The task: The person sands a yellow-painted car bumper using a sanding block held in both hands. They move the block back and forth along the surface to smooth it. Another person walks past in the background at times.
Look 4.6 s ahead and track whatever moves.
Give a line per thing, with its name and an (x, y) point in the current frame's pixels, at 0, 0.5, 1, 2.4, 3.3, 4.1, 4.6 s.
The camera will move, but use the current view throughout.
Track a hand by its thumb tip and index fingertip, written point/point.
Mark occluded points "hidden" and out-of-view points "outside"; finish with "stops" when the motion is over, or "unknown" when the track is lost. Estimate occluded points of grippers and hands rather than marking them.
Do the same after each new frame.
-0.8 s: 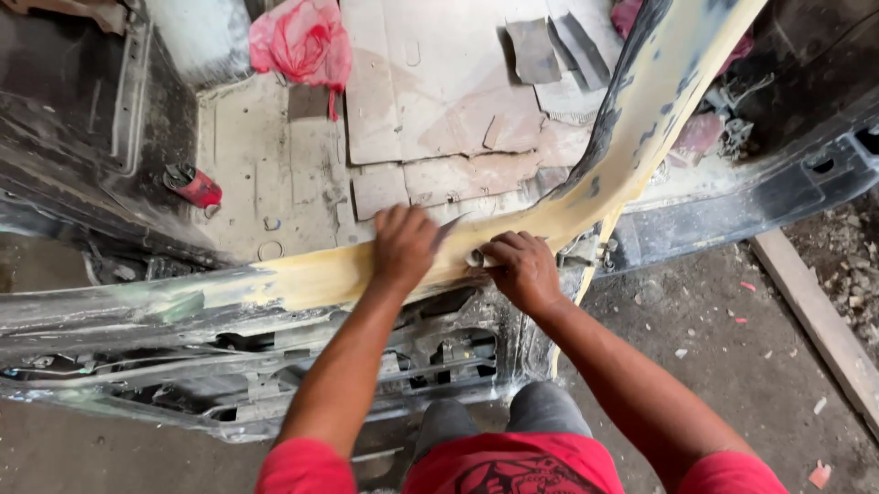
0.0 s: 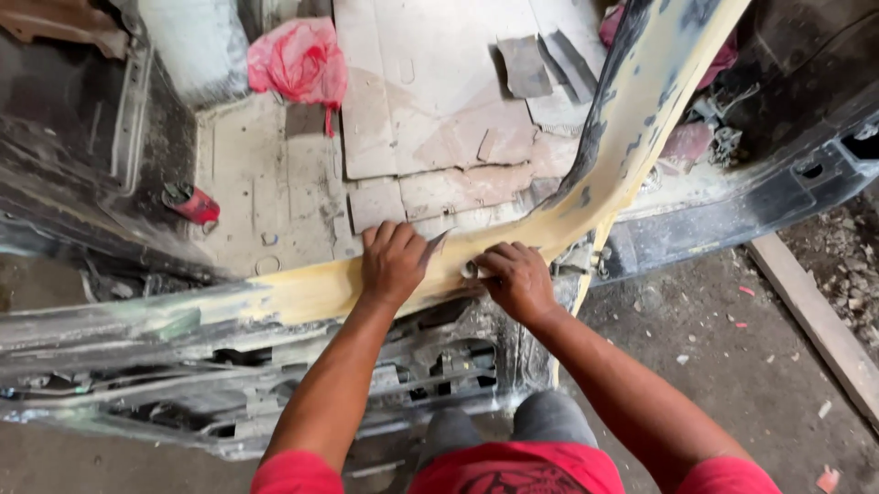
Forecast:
flat sandpaper piece with tan printed backing: (431, 248) (489, 231) (442, 244) (469, 224) (334, 232) (299, 243) (371, 245)
folded gray sandpaper wad: (474, 270) (482, 269) (477, 269) (479, 257) (360, 270) (322, 296) (442, 252)
left hand: (448, 237)/(424, 244) (483, 223)/(466, 227) (451, 230)/(435, 235) (468, 222)/(456, 225) (344, 235)/(323, 239) (310, 252)/(293, 252) (369, 255)/(352, 249)
right hand: (483, 270)/(479, 257) (482, 269)/(479, 259) (483, 266)/(480, 255) (486, 262)/(483, 253) (384, 276)/(369, 268) (351, 306)/(329, 300) (460, 259)/(455, 250)

